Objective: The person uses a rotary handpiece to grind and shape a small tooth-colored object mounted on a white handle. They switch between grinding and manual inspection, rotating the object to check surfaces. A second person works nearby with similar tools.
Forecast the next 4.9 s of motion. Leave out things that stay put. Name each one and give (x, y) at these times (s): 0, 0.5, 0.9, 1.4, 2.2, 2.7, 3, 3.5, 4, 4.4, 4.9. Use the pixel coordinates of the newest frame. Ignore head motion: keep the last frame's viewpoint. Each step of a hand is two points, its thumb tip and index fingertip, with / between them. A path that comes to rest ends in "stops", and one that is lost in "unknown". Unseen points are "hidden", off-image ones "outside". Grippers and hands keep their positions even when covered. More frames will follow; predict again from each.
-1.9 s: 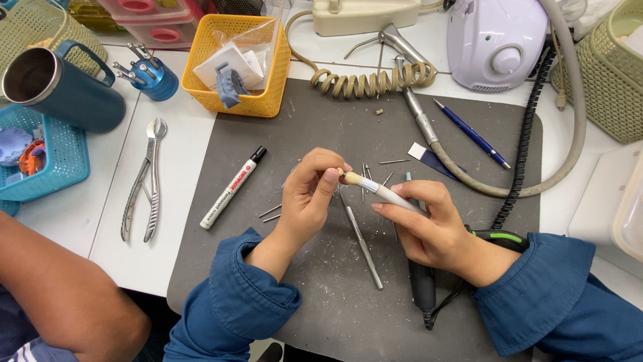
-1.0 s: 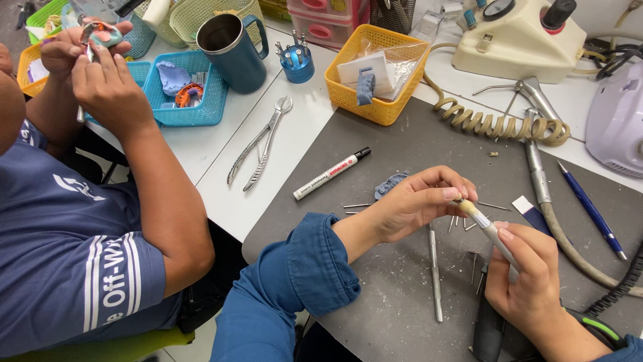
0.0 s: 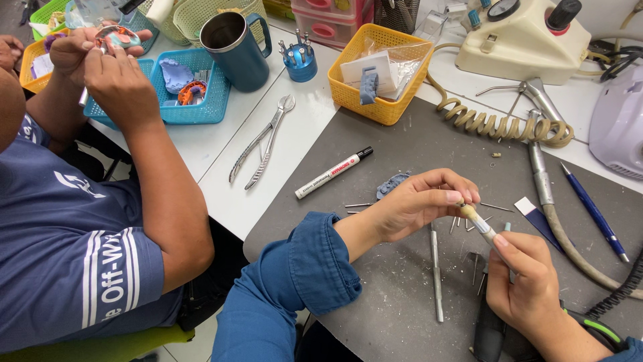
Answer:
white handle with tooth-colored tip: (489, 234) (490, 235) (487, 236) (488, 239) (491, 245) (495, 252) (491, 255) (484, 245) (479, 240) (440, 173) (448, 184)
silver craft knife: (436, 268) (436, 268) (436, 268) (436, 268) (436, 268) (436, 268) (436, 268) (436, 268) (436, 268) (436, 268) (452, 269)
left hand: (455, 196)/(460, 198) (454, 195)/(460, 198) (454, 194)/(466, 198) (455, 199)/(486, 211) (460, 205)/(513, 213) (461, 212)/(517, 216) (456, 219)/(520, 219) (464, 202)/(523, 218) (447, 193)/(504, 194) (388, 151)/(447, 125) (397, 156)/(458, 136)
right hand: (493, 250)/(506, 240) (495, 255)/(506, 241) (492, 254)/(499, 242) (492, 254)/(499, 251) (494, 260)/(500, 259) (493, 265)/(500, 264) (493, 266)/(495, 266) (486, 264)/(487, 254) (493, 264)/(507, 249) (472, 267)/(463, 247) (453, 282)/(462, 274)

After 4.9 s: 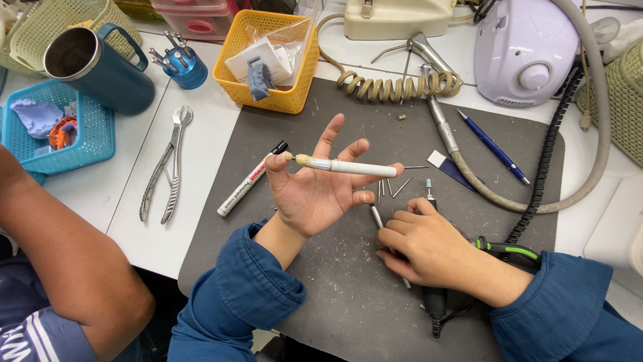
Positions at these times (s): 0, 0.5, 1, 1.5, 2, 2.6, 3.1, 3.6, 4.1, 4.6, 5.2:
white handle with tooth-colored tip: (344, 167) (369, 208) (378, 252) (380, 256) (378, 256) (377, 256) (374, 256) stops
silver craft knife: (388, 239) (462, 203) (438, 273) (431, 272) (435, 276) (436, 285) (445, 264) stops
left hand: (282, 153)/(341, 115) (317, 168)/(389, 149) (359, 200)/(422, 209) (368, 205)/(421, 220) (369, 206)/(419, 218) (367, 204)/(419, 218) (370, 194)/(423, 223) (373, 198)/(422, 231) stops
right hand: (382, 257)/(387, 247) (439, 207)/(444, 203) (437, 302)/(425, 268) (425, 297)/(407, 264) (432, 303)/(410, 265) (433, 310)/(412, 270) (424, 266)/(428, 251) (428, 271)/(425, 251) (430, 275)/(424, 254) stops

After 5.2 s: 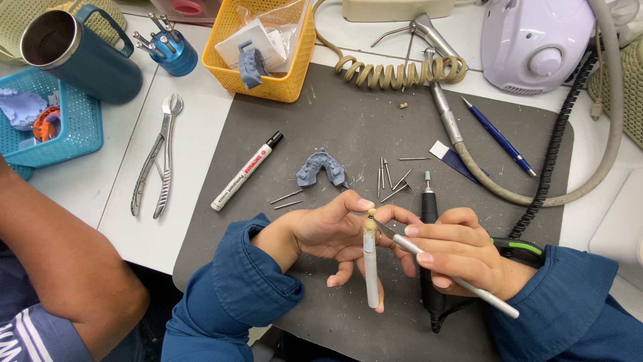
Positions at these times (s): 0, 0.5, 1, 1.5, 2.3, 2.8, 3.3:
white handle with tooth-colored tip: (371, 261) (371, 261) (371, 261) (373, 259) (369, 263) (367, 260) (325, 171)
silver craft knife: (446, 267) (446, 268) (446, 269) (448, 270) (438, 274) (439, 240) (410, 213)
left hand: (370, 199)/(424, 227) (369, 199)/(422, 228) (371, 199)/(424, 228) (375, 200)/(422, 226) (369, 205)/(418, 227) (361, 206)/(411, 220) (256, 133)/(331, 117)
right hand: (431, 281)/(424, 258) (433, 282)/(424, 258) (432, 283)/(424, 259) (432, 280)/(427, 259) (423, 268)/(428, 258) (437, 251)/(440, 238) (412, 210)/(396, 188)

